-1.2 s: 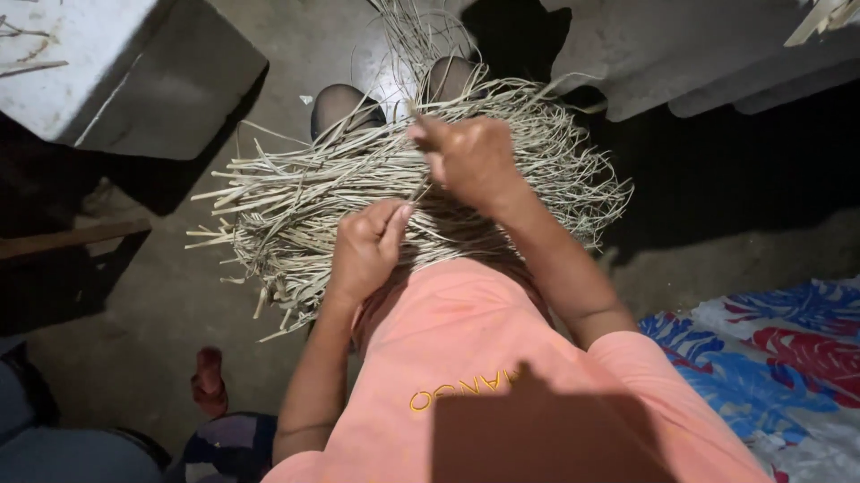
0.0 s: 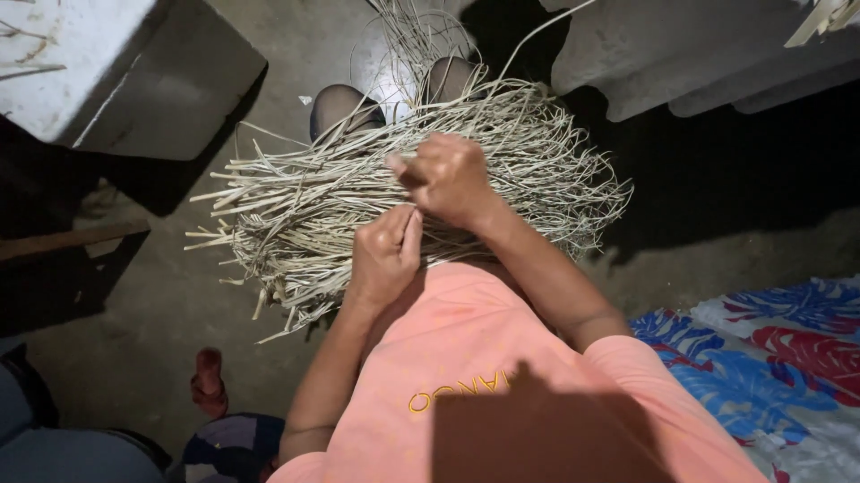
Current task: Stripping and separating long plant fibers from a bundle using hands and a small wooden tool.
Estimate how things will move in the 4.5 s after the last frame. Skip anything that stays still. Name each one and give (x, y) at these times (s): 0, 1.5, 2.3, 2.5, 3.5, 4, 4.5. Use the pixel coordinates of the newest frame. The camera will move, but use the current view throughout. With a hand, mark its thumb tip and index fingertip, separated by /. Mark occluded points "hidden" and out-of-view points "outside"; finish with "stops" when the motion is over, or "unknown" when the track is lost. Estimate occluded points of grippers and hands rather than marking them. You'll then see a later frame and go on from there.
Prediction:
small wooden stripping tool: (415, 174) (443, 177) (514, 127) (432, 228) (438, 199) (468, 181) (526, 94)
long pale plant fiber strip: (415, 204) (403, 186) (398, 191) (396, 217) (419, 222) (428, 204) (460, 196)
left hand: (415, 216)/(422, 221) (393, 218)/(405, 227) (379, 230)/(389, 236) (389, 224)/(390, 227) (406, 230)/(417, 241) (415, 223)/(422, 227) (405, 280)/(414, 281)
right hand: (395, 164)/(415, 179) (410, 176)/(422, 171) (496, 92)/(492, 94) (390, 201)/(387, 213) (401, 163)/(428, 189) (441, 195)/(441, 143) (504, 53)/(544, 49)

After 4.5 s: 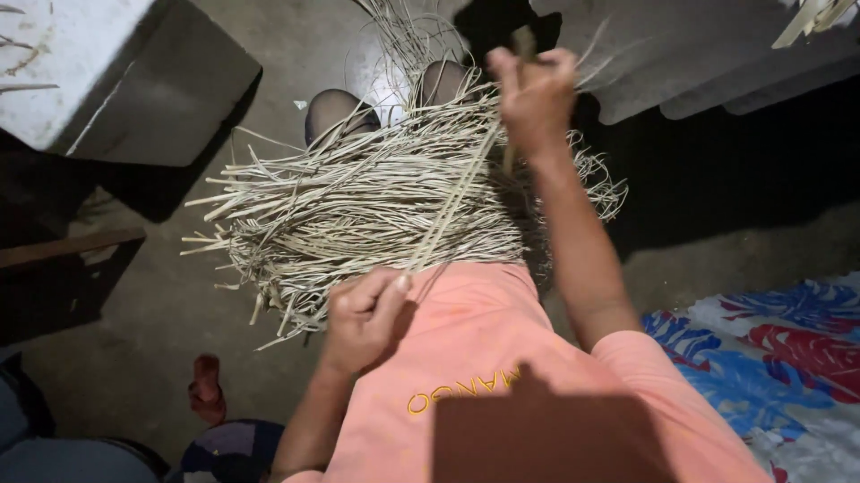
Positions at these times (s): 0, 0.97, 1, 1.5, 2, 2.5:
small wooden stripping tool: (519, 97) (526, 118) (509, 132) (470, 123) (424, 235) (522, 126)
long pale plant fiber strip: (456, 199) (433, 189) (424, 189) (436, 212) (404, 234) (416, 198)
left hand: (402, 283)/(411, 283) (386, 251)/(389, 252) (387, 245)/(387, 245) (399, 277)/(408, 284) (394, 234)/(388, 249) (383, 252)/(387, 247)
right hand: (496, 57)/(535, 53) (506, 83)/(522, 82) (500, 96)/(514, 78) (459, 96)/(511, 72) (385, 201)/(412, 221) (518, 92)/(513, 88)

